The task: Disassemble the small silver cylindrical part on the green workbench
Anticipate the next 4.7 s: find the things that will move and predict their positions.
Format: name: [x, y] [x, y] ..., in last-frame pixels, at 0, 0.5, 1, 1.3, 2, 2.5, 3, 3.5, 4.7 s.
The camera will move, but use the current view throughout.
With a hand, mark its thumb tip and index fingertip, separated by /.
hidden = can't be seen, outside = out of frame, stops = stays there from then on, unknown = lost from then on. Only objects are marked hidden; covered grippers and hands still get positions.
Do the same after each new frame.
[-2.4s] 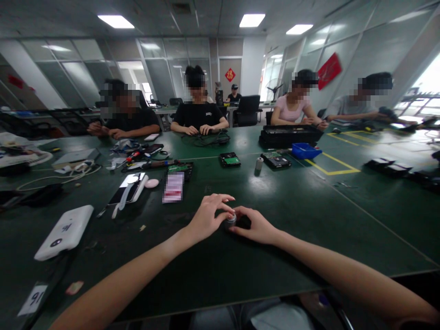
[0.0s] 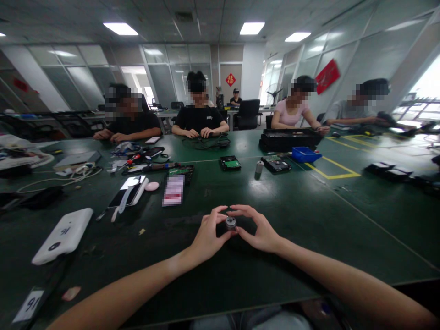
right hand: [239, 230]/[233, 209] [231, 222]/[231, 218] [232, 218]/[240, 216] [230, 219]/[232, 214] [229, 219]/[230, 218] [232, 221]/[229, 221] [237, 217]/[235, 222] [229, 220]/[227, 218] [247, 225]/[248, 219]

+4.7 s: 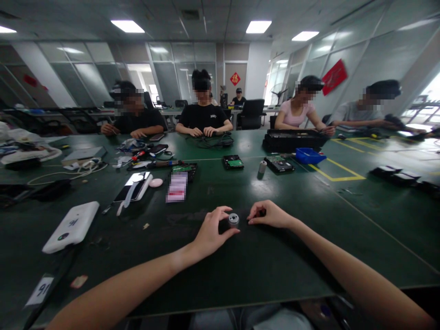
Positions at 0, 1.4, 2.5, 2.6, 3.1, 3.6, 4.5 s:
small silver cylindrical part: [234, 221] [234, 223] [234, 220] [233, 222] [232, 202] stops
left hand: [237, 232]/[232, 213] [236, 231]/[234, 214] [237, 232]/[233, 216] [237, 233]/[233, 215] [236, 210]/[234, 199] stops
right hand: [250, 224]/[250, 218] [235, 221]/[232, 216] [250, 216]/[251, 214] [249, 222]/[250, 217] [246, 196]/[249, 195] [234, 192]/[238, 193] [233, 196]/[237, 199]

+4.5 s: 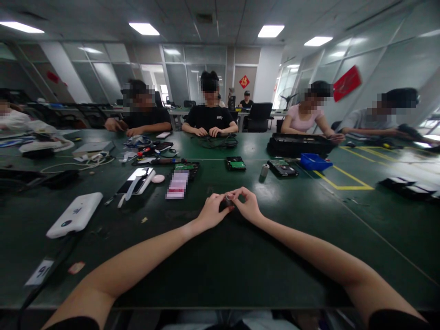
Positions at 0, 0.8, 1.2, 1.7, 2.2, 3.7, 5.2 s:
right hand: [231, 196]/[235, 199] [239, 187]/[244, 191] [236, 197]/[239, 197] [239, 192]/[241, 196] [233, 195]/[235, 197] [236, 199]/[240, 199] [245, 188]/[243, 188]

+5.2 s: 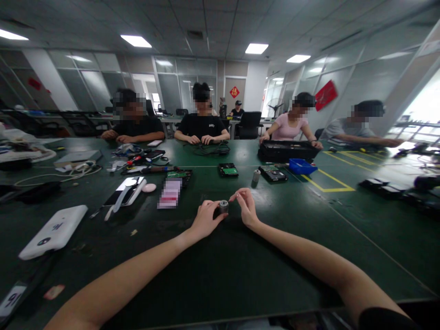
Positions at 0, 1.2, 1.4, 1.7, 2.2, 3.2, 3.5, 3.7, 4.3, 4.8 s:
small silver cylindrical part: [224, 207] [221, 194] stops
left hand: [226, 214]/[225, 204] [220, 188]/[221, 189] [220, 188]/[222, 190] [213, 185]/[214, 188] [213, 195]/[213, 195] [220, 191]/[223, 190] [221, 193]/[222, 189] [221, 193]/[219, 189] [221, 190]/[222, 190] [213, 195]/[212, 195]
right hand: [238, 194]/[236, 194] [217, 200]/[219, 192] stops

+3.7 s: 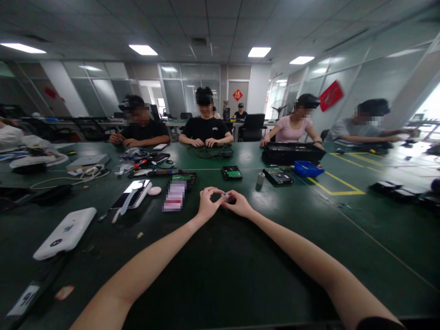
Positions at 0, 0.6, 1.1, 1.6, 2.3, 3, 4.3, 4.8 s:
left hand: [225, 197]/[223, 192] [225, 193]/[226, 193] [217, 198]/[216, 198] [220, 192]/[221, 190] [226, 197]/[224, 186] [229, 204]/[222, 188] stops
right hand: [222, 204]/[224, 198] [221, 205]/[224, 198] [221, 205]/[224, 198] [221, 205]/[225, 198] [223, 204]/[224, 195] [223, 195]/[222, 194] [235, 197]/[236, 195] [232, 189]/[229, 188]

